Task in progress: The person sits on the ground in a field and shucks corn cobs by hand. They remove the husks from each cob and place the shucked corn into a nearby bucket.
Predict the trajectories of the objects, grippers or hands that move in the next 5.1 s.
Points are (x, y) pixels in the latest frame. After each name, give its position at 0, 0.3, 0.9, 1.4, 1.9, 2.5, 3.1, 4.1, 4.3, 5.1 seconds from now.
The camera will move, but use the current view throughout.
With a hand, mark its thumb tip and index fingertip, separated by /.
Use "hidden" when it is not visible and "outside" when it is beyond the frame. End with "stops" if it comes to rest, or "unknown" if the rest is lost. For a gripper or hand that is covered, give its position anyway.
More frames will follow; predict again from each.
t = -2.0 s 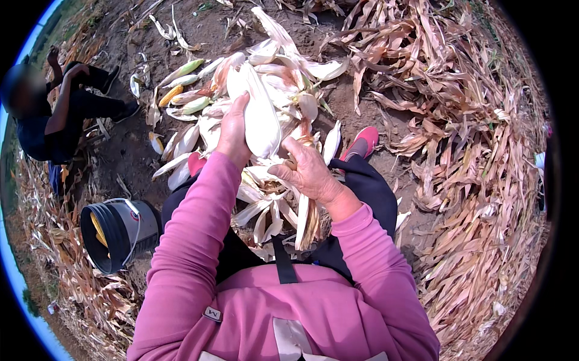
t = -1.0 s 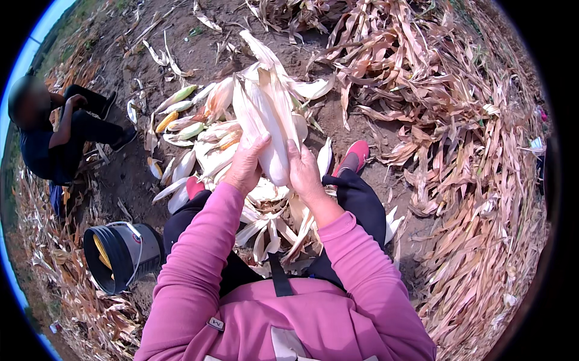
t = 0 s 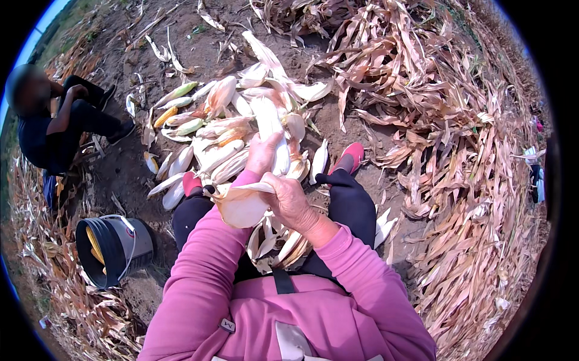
ear of corn: (271, 135) (276, 148) (307, 176) (303, 167) (305, 173) (294, 176) (286, 185) (298, 167) (293, 166) (301, 175)
bunch of corn husk leaves: (242, 203) (293, 192) (306, 242) (371, 185) (339, 156) (327, 171) (284, 184) (401, 209) (375, 192) (338, 157)
left hand: (281, 132)/(279, 130) (288, 156)/(289, 150) (314, 183)/(298, 174) (309, 171)/(297, 154) (290, 176)/(300, 170) (285, 170)/(290, 162) (274, 163)/(287, 164) (302, 170)/(297, 160) (283, 166)/(295, 163) (286, 173)/(295, 163)
right hand: (263, 186)/(265, 186) (293, 203)/(289, 206) (311, 261)/(304, 255) (346, 233)/(352, 206) (314, 198)/(309, 178) (303, 197)/(301, 181) (277, 221)/(274, 205) (390, 221)/(364, 222) (349, 218)/(346, 203) (311, 186)/(310, 186)

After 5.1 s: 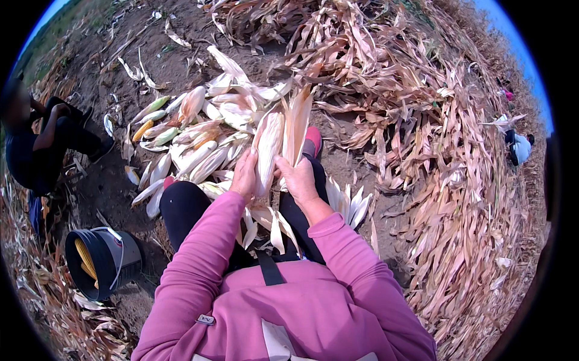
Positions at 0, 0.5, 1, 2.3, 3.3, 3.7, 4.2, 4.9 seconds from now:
ear of corn: (268, 152) (268, 156) (271, 175) (267, 170) (266, 172) (262, 176) (250, 160) (227, 161)
bunch of corn husk leaves: (297, 131) (307, 132) (297, 129) (306, 137) (304, 133) (294, 140) (317, 142) (355, 143)
left hand: (254, 152)/(262, 145) (253, 147)/(266, 147) (270, 164)/(283, 173) (259, 158)/(271, 159) (259, 161)/(265, 149) (262, 162)/(268, 150) (238, 141)/(240, 133) (200, 132)/(214, 128)
right hand: (277, 158)/(277, 160) (285, 155)/(282, 157) (286, 172)/(275, 166) (285, 164)/(283, 162) (282, 162)/(278, 156) (276, 168)/(275, 164) (293, 161)/(290, 157) (331, 161)/(326, 154)

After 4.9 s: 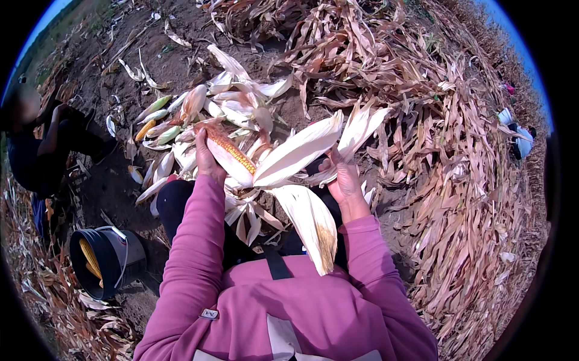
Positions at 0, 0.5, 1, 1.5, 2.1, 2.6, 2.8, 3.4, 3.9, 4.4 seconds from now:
ear of corn: (230, 156) (235, 165) (252, 155) (266, 144) (272, 146) (233, 128) (223, 132) (231, 145) (252, 139) (263, 143)
bunch of corn husk leaves: (356, 135) (274, 160) (214, 209) (225, 142) (191, 186) (431, 113) (406, 174) (359, 204) (362, 198) (365, 191)
tuft of reddish corn silk: hidden hidden hidden hidden hidden hidden hidden hidden (263, 104) (276, 114)
left hand: (202, 128)/(216, 124) (220, 135)/(232, 134) (257, 157)/(260, 155) (253, 166)/(259, 156) (268, 144)/(278, 149) (229, 125)/(244, 131) (216, 130)/(230, 137) (225, 139)/(236, 148) (243, 137)/(256, 143) (262, 143)/(260, 137)
right hand: (332, 154)/(327, 147) (259, 196)/(257, 178) (245, 201)/(238, 192) (231, 172)/(235, 186) (228, 209)/(216, 194) (413, 124)/(397, 133) (389, 185)/(387, 185) (352, 218)/(368, 215) (326, 136)/(323, 132) (283, 128)/(285, 114)

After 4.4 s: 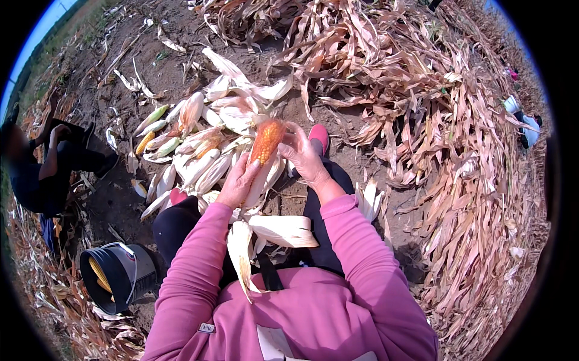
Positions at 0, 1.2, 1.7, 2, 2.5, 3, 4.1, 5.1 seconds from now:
ear of corn: (261, 161) (271, 167) (260, 160) (244, 150) (278, 169) (271, 183) (278, 167) (231, 153)
tuft of reddish corn silk: (272, 131) (299, 150) (299, 163) (293, 185) (284, 218) stops
left hand: (259, 162)/(258, 153) (275, 179)/(261, 157) (258, 166)/(258, 155) (238, 153)/(245, 146) (265, 163)/(275, 161) (269, 174)/(284, 178) (284, 176)/(277, 160) (221, 141)/(221, 129)
right hand: (281, 144)/(283, 126) (309, 140)/(305, 144) (302, 155)/(301, 152) (291, 209)/(287, 197) (305, 146)/(289, 141) (305, 148)/(279, 144) (299, 140)/(291, 139) (309, 134)/(303, 143)

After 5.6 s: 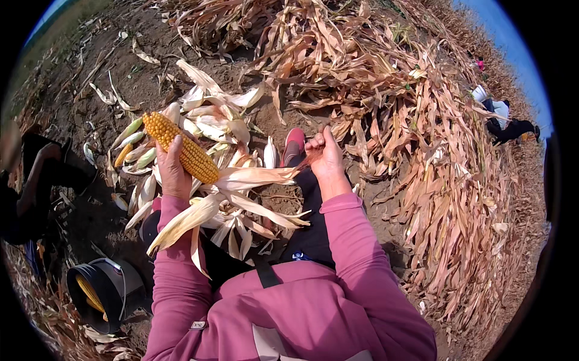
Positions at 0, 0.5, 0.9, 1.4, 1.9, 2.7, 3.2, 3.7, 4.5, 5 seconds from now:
ear of corn: (182, 148) (165, 156) (193, 157) (236, 153) (253, 166) (213, 164) (226, 159) (212, 156) (239, 181) (251, 170)
single corn husk leaf: (256, 177) (247, 161) (255, 151) (169, 193) (158, 202) (354, 199) (343, 191) hidden hidden hidden
corn stalk stub with husks: (206, 203) (208, 197) (223, 195) (195, 243) (187, 259) (204, 229) (218, 222) (228, 205) (263, 129) (266, 134)
left hand: (175, 137)/(173, 130) (134, 148)/(151, 137) (171, 141)/(189, 137) (230, 155)/(237, 153) (248, 177)/(261, 166) (214, 160)/(215, 160) (229, 158)/(228, 156) (204, 152)/(213, 150) (247, 179)/(242, 165) (257, 186)/(240, 168)
right hand: (324, 126)/(319, 134) (272, 179)/(273, 167) (231, 174)/(225, 163) (195, 203)/(195, 197) (184, 206)/(201, 223) (357, 197)/(357, 201) (339, 207)/(345, 204) (270, 181)/(265, 159) (259, 146)/(253, 144) (266, 139)/(250, 150)

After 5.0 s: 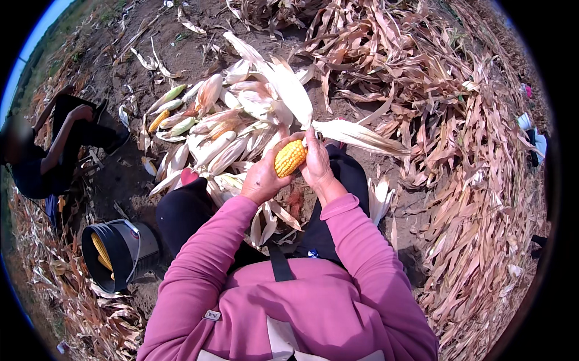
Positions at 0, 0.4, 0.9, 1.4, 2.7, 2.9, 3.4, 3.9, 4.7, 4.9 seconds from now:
ear of corn: (290, 158) (292, 162) (267, 162) (267, 156) (89, 258) (97, 246) hidden hidden hidden hidden
corn stalk stub with husks: (313, 122) (314, 127) (391, 95) (397, 127) stops
left hand: (294, 176)/(279, 154) (293, 180)/(281, 157) (257, 140)/(273, 148) (252, 140)/(271, 142) (90, 262)/(85, 268) (98, 257)/(97, 257) (160, 186)/(164, 179) (217, 172)/(216, 162) (147, 169)/(149, 164) (153, 173)/(153, 167)
right hand: (313, 128)/(294, 137) (317, 133)/(300, 139) (390, 128)/(374, 126) (288, 172)/(283, 166) (294, 198)/(292, 192) (295, 199)/(294, 192) (296, 202)/(296, 196) (284, 200)/(286, 196) (244, 176)/(247, 169) (226, 157)/(235, 163)

